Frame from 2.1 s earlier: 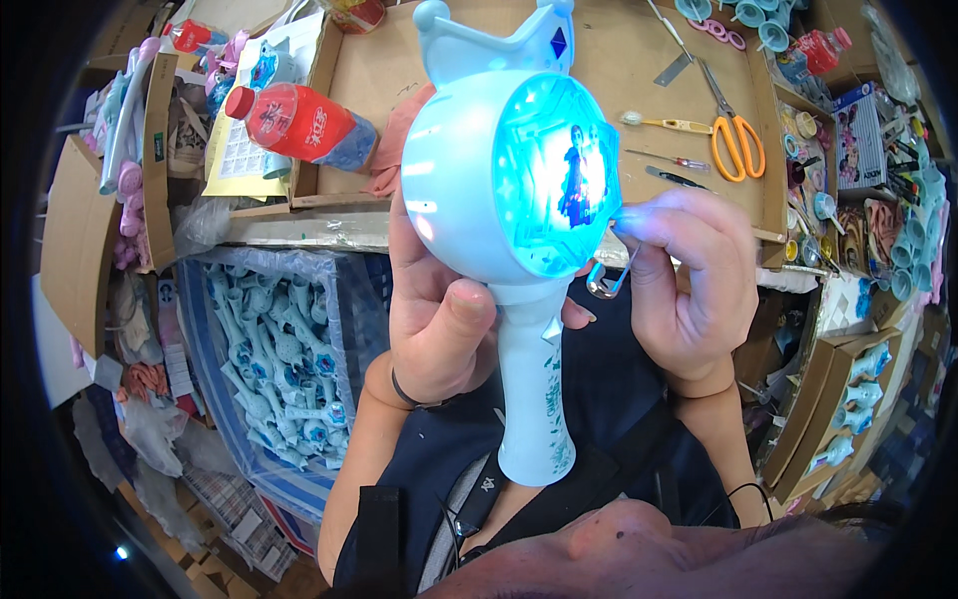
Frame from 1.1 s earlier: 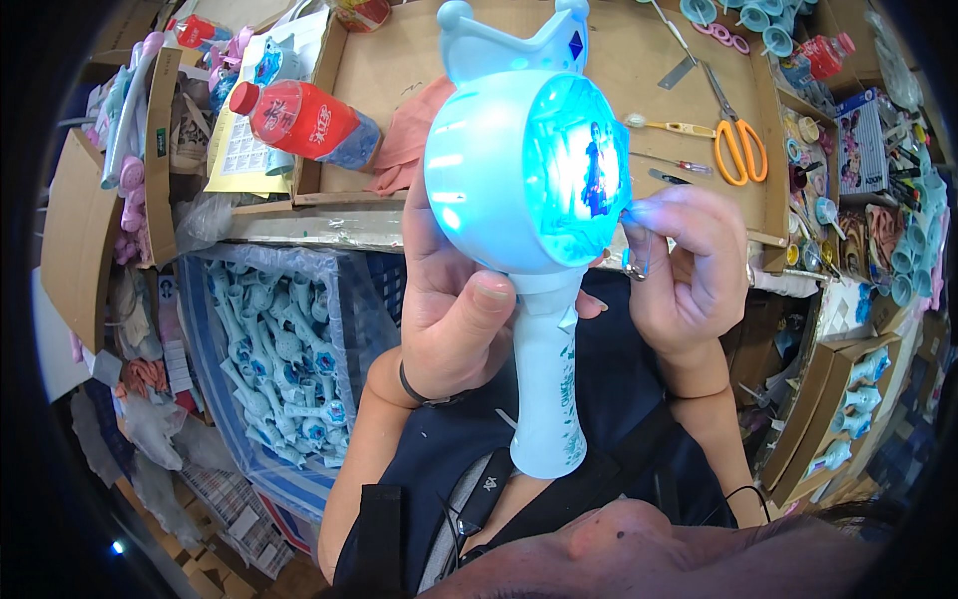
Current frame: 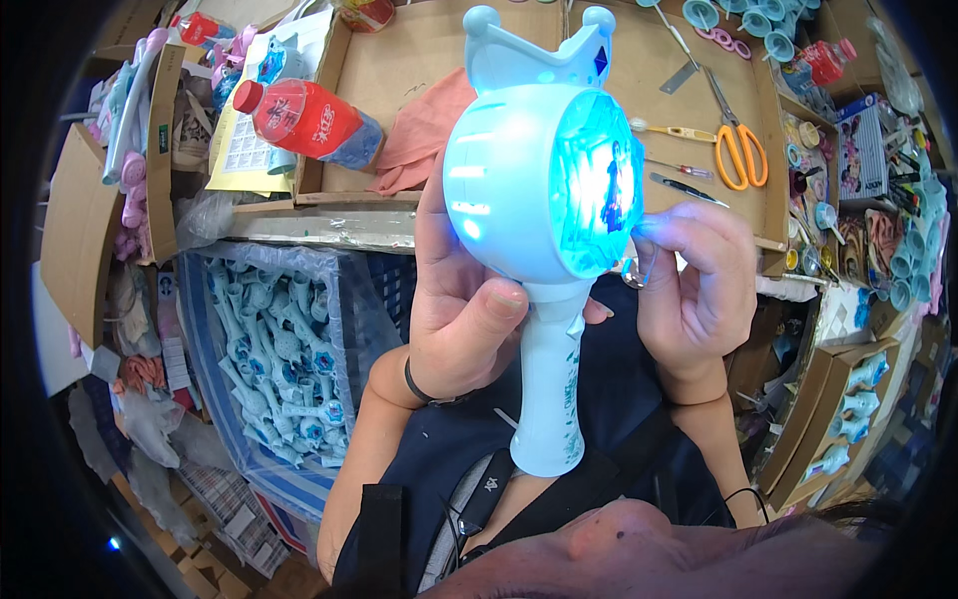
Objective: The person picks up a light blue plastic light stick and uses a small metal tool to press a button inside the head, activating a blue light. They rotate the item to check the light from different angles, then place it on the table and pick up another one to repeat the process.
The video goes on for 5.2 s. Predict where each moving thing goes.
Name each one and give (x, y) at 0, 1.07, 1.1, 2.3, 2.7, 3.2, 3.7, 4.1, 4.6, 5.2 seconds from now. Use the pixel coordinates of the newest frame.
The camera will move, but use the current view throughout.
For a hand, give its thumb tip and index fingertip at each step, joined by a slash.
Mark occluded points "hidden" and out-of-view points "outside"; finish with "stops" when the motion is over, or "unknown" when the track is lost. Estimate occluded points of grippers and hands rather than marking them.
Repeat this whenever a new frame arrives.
metal safety pin: (633, 262) (651, 252) (649, 252) (621, 246) (604, 226) (636, 238) (635, 251) (637, 260) stops
left hand: (512, 292)/(458, 147) (513, 280)/(475, 139) (513, 280)/(475, 139) (502, 269)/(471, 138) (491, 245)/(473, 136) unknown

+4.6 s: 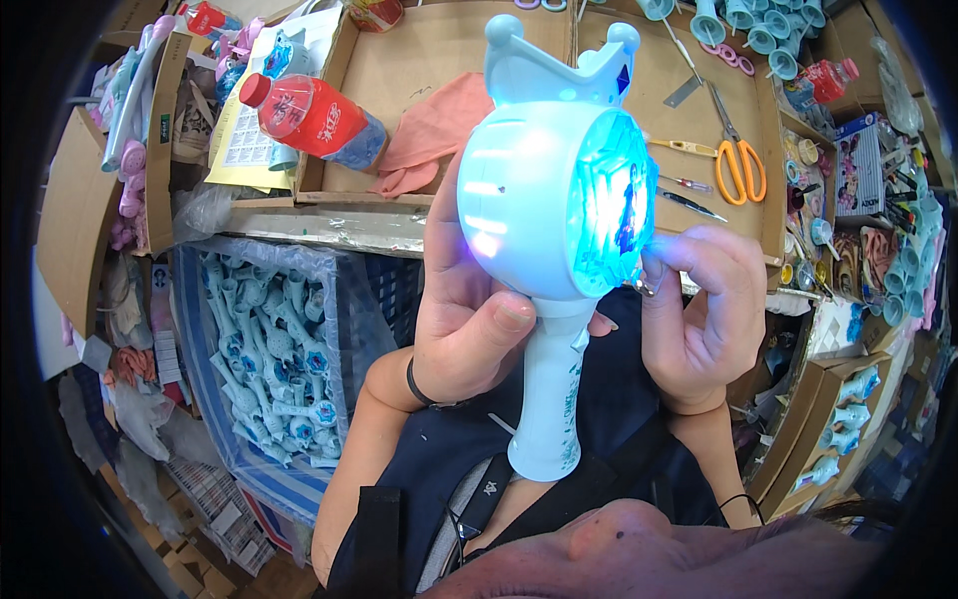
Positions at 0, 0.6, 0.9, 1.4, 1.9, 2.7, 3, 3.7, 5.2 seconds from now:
light blue crown-topped light stick: (557, 258) (559, 256) (560, 256) (489, 197) (517, 186) (700, 212) (506, 158) (521, 190) (711, 237)
metal safety pin: (644, 276) (646, 271) (647, 273) hidden hidden hidden (633, 106) stops
left hand: (525, 305)/(472, 149) (528, 302)/(475, 147) (525, 302)/(477, 150) (461, 195)/(521, 151) (545, 229)/(525, 142) (383, 91)/(464, 55) (413, 91)/(492, 66) (469, 118)/(516, 91) (415, 109)/(471, 83)
right hand: (654, 254)/(662, 238) (653, 256)/(666, 242) (654, 254)/(667, 235) (675, 185)/(678, 179) (524, 306)/(517, 268) (530, 241)/(540, 213) (506, 235)/(520, 202) (539, 216)/(512, 226) (572, 248)/(582, 219)

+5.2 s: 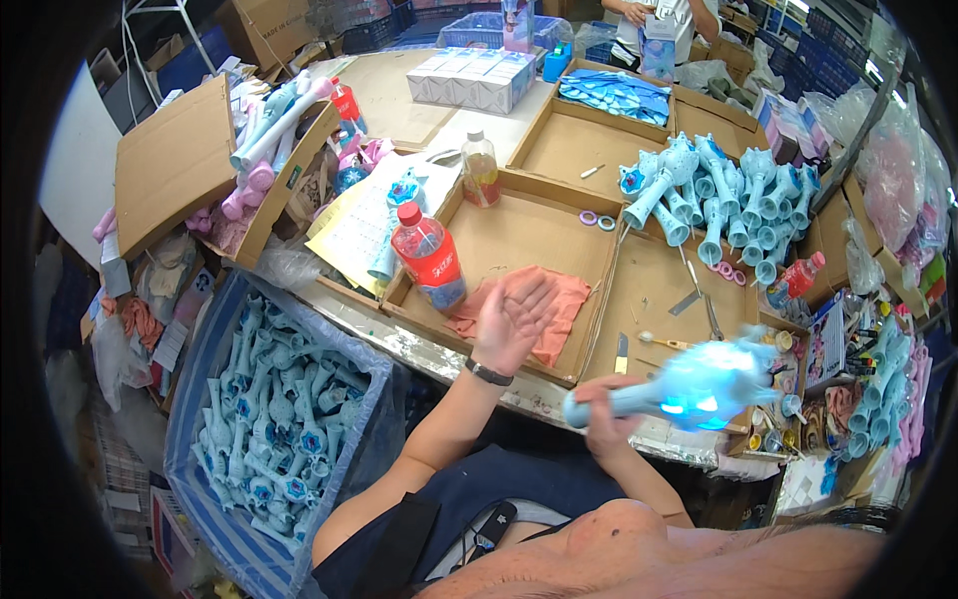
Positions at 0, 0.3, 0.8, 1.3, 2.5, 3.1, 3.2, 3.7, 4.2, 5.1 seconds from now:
light blue crown-topped light stick: (681, 394) (549, 344) (774, 299) (753, 223) (663, 324) (552, 345) (611, 344) (543, 307) (534, 294) (537, 290)
metal safety pin: (645, 305) (645, 305) (645, 305) (645, 305) (645, 305) (645, 305) (645, 305) (645, 304) (645, 303) (589, 367)
left hand: (500, 280)/(541, 274) (509, 282)/(551, 272) (484, 285)/(508, 269) (465, 285)/(484, 272) (497, 275)/(535, 263) (508, 284)/(542, 285) (495, 282)/(533, 276) (542, 290)/(550, 284) (526, 285)/(519, 264) (570, 367)/(571, 368)
right hand: (587, 395)/(596, 378) (548, 391)/(557, 375) (687, 270)/(688, 273) (695, 217)/(703, 217) (609, 351)/(613, 342) (537, 389)/(540, 385) (567, 377)/(567, 371) (639, 302)/(646, 305) (647, 307)/(651, 308) (607, 372)/(567, 386)

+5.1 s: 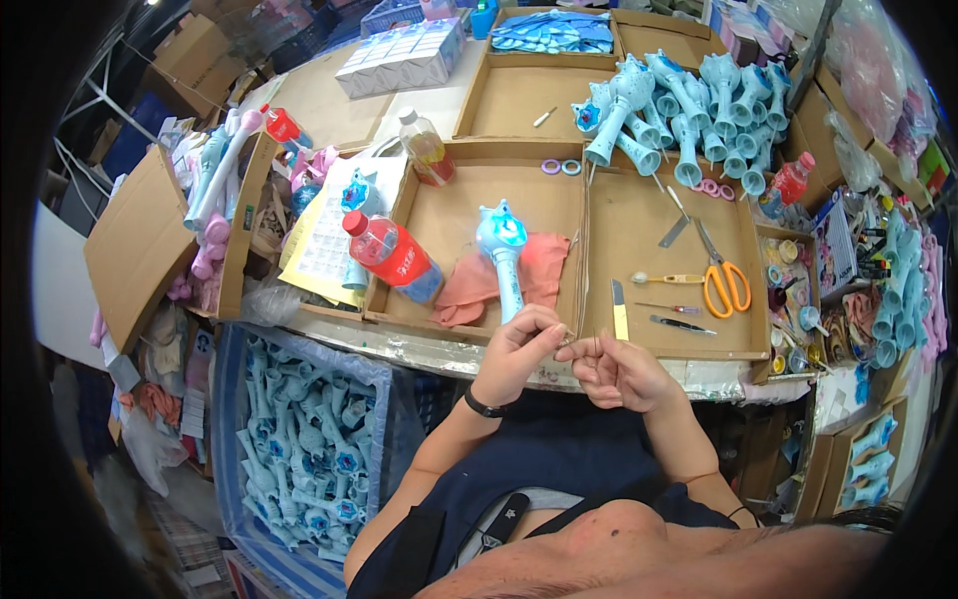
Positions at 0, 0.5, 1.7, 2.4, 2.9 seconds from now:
left hand: (560, 335)/(561, 336) (563, 339)/(562, 344) (490, 383)/(522, 351) outside unknown
right hand: (600, 333)/(561, 357) (582, 343)/(578, 369) (654, 315)/(622, 254) unknown

